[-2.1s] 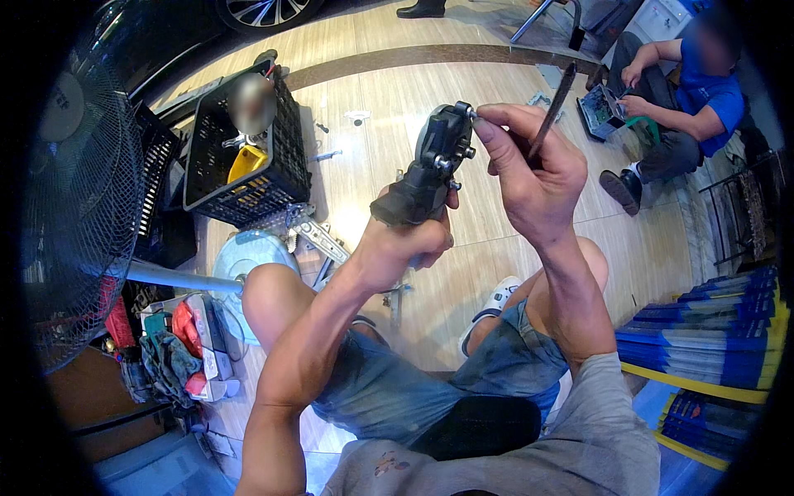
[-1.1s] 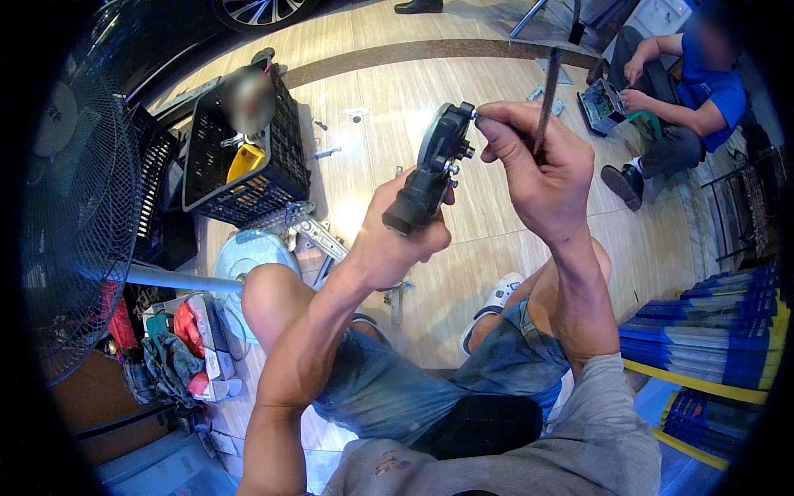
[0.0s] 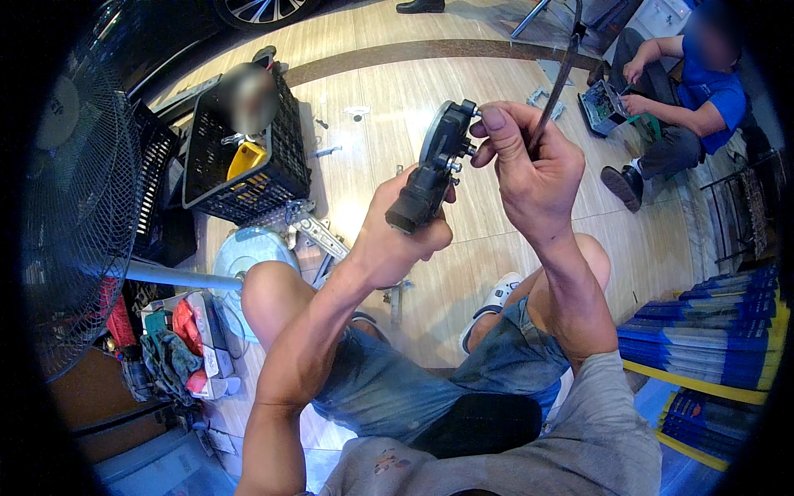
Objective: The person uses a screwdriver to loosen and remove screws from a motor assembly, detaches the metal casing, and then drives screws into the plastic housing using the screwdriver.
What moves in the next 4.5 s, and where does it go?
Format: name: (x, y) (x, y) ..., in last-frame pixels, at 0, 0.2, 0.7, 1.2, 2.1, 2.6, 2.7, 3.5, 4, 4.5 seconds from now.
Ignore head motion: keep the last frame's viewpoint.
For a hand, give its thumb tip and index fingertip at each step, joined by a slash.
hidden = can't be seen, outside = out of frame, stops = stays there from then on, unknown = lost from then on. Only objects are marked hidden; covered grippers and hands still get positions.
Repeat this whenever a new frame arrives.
red-handled screwdriver: (540, 129) (537, 128) (527, 125) (517, 141) (514, 138) (514, 140) (516, 140) stops
small silver screw: (478, 113) (479, 114) (483, 119) (491, 125) (483, 118) (489, 126) (488, 126) (474, 116) stops
left hand: (446, 230)/(446, 199) (447, 230)/(447, 199) (442, 229)/(446, 193) (438, 228)/(440, 185) (432, 225)/(438, 183) (440, 217)/(429, 183) (439, 217)/(429, 183) (435, 215)/(425, 184) (428, 219)/(427, 181) (435, 220)/(425, 189)
right hand: (487, 115)/(481, 111) (486, 112)/(481, 115) (496, 103)/(483, 137) (499, 102)/(494, 144) (501, 98)/(484, 138) (504, 98)/(483, 137) (507, 93)/(485, 129) (499, 105)/(472, 127) (495, 108)/(474, 120) (496, 105)/(469, 120)

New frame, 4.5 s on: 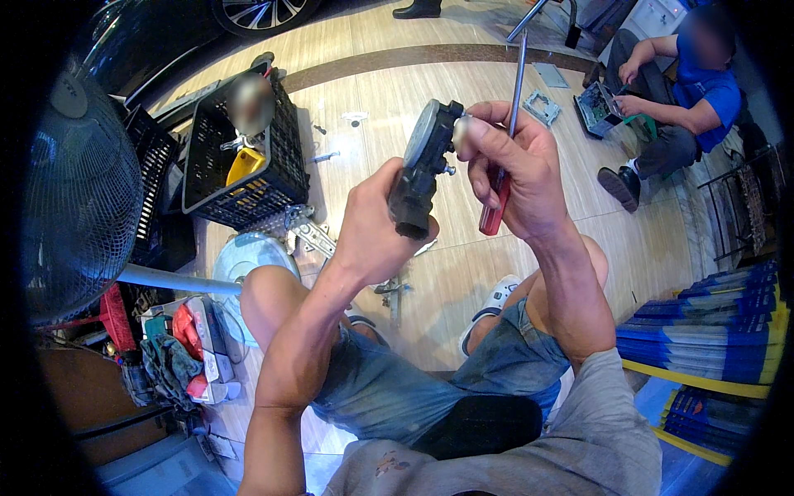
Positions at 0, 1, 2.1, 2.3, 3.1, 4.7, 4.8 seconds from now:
small silver screw: (467, 119) (467, 116) (469, 116) (468, 117) (468, 116) (446, 103) (443, 103)
left hand: (432, 221)/(422, 192) (432, 222)/(424, 193) (426, 224)/(427, 191) (433, 224)/(425, 196) (426, 224)/(427, 191) (413, 218)/(443, 197) (411, 215)/(442, 196)
right hand: (490, 108)/(464, 124) (492, 106)/(467, 119) (490, 110)/(467, 131) (482, 117)/(467, 127) (486, 115)/(471, 120) (472, 123)/(473, 127) (473, 124)/(474, 127)

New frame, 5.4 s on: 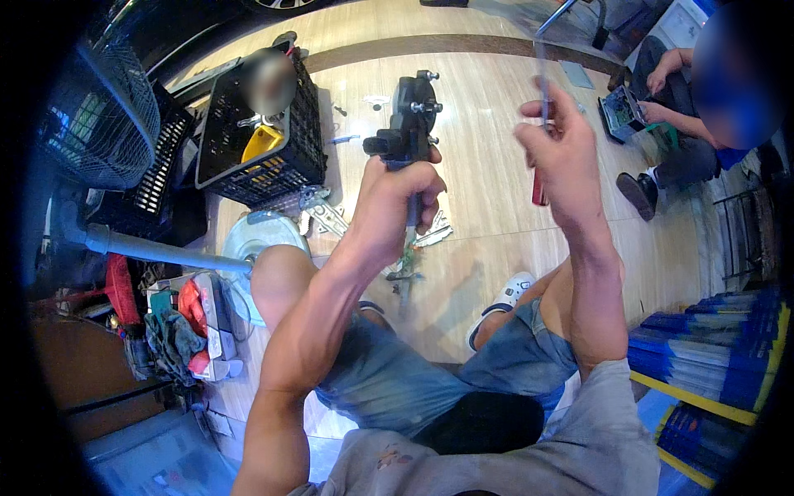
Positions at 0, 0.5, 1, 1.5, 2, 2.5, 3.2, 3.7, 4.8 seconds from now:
black window motor assembly: (409, 131) (386, 125) (377, 127) (367, 122) (365, 124) (367, 122) stops
red-handled screwdriver: (543, 124) (487, 153) (488, 133) (532, 94) (519, 99) (516, 98) (517, 101) stops
small silver screw: (434, 76) (409, 68) (400, 65) (379, 53) (379, 54) (381, 54) (382, 54) (382, 53) (388, 59)
left hand: (433, 177)/(436, 157) (412, 170)/(420, 156) (408, 170)/(414, 150) (409, 155)/(402, 134) (405, 159)/(403, 138) (406, 159)/(404, 139) (405, 160)/(407, 137) (404, 159)/(405, 138) (412, 163)/(405, 144)
right hand: (520, 123)/(525, 94) (483, 165)/(490, 134) (515, 107)/(515, 100) (638, 115)/(624, 82) (629, 115)/(614, 84) (627, 119)/(614, 90) (628, 118)/(615, 92) (634, 120)/(621, 92) (604, 116)/(606, 73)

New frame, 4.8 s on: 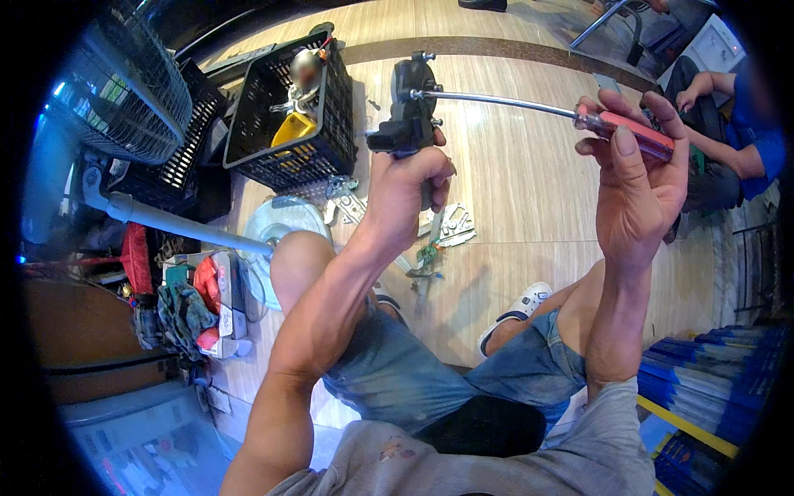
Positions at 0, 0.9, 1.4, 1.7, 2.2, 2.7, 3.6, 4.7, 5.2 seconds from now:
small silver screw: (431, 56) (429, 56) (432, 58) (435, 57) (436, 59) (436, 61) (440, 61) stops

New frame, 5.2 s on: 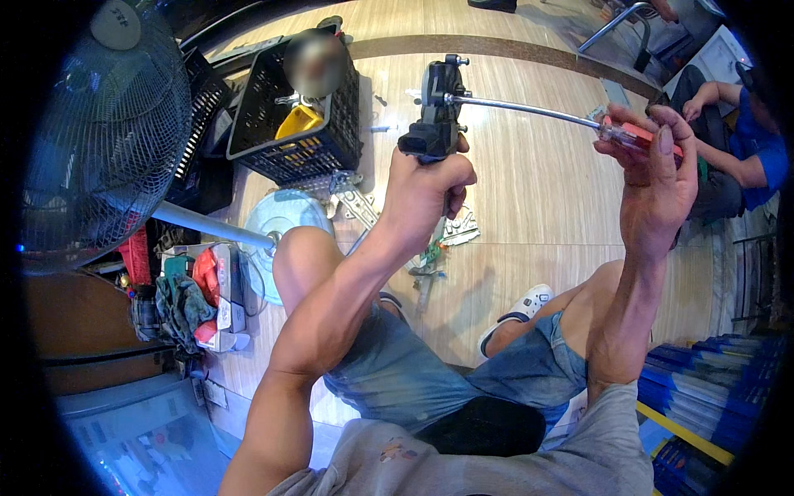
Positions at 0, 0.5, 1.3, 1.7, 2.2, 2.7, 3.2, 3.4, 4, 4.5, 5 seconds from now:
black window motor assembly: (437, 122) (440, 121) (426, 115) (397, 98) (403, 98) (405, 100) (412, 106) (422, 109) stops
small silver screw: (464, 61) (469, 62) (452, 51) (407, 34) (417, 30) (422, 28) (437, 33) (449, 37) stops
left hand: (468, 170)/(468, 145) (475, 169)/(468, 153) (456, 160)/(456, 137) (418, 135)/(442, 113) (426, 147)/(448, 119) (431, 146)/(440, 145) (443, 160)/(457, 129) (450, 163)/(461, 134) stops
right hand: (658, 131)/(656, 96) (662, 141)/(664, 98) (641, 125)/(624, 124) (652, 137)/(648, 113) (651, 142)/(665, 110) (647, 146)/(665, 112) (646, 139)/(659, 102) (676, 142)/(684, 97) (643, 139)/(656, 98) (668, 133)/(668, 95) (672, 141)/(667, 103)

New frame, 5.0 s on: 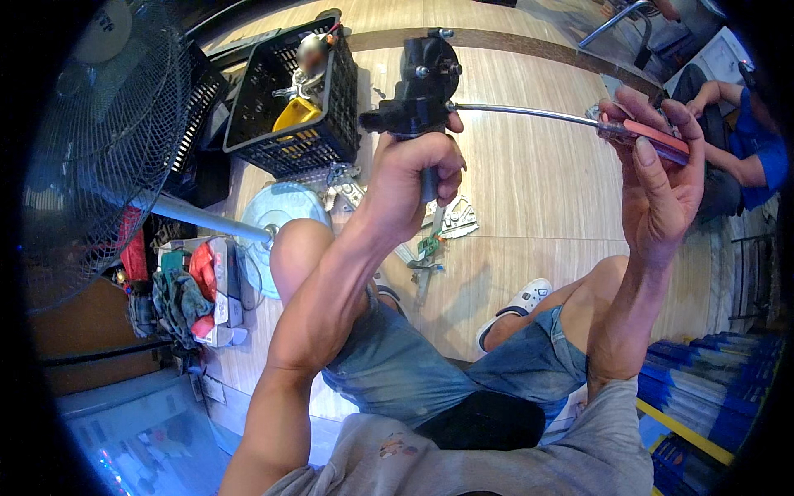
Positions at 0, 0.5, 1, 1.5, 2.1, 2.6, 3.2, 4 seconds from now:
right hand: (672, 136)/(667, 99) (650, 136)/(654, 103) (647, 131)/(655, 98) (668, 138)/(672, 99) (637, 137)/(649, 99) (662, 132)/(667, 91) (647, 139)/(655, 101) (648, 145)/(659, 103)

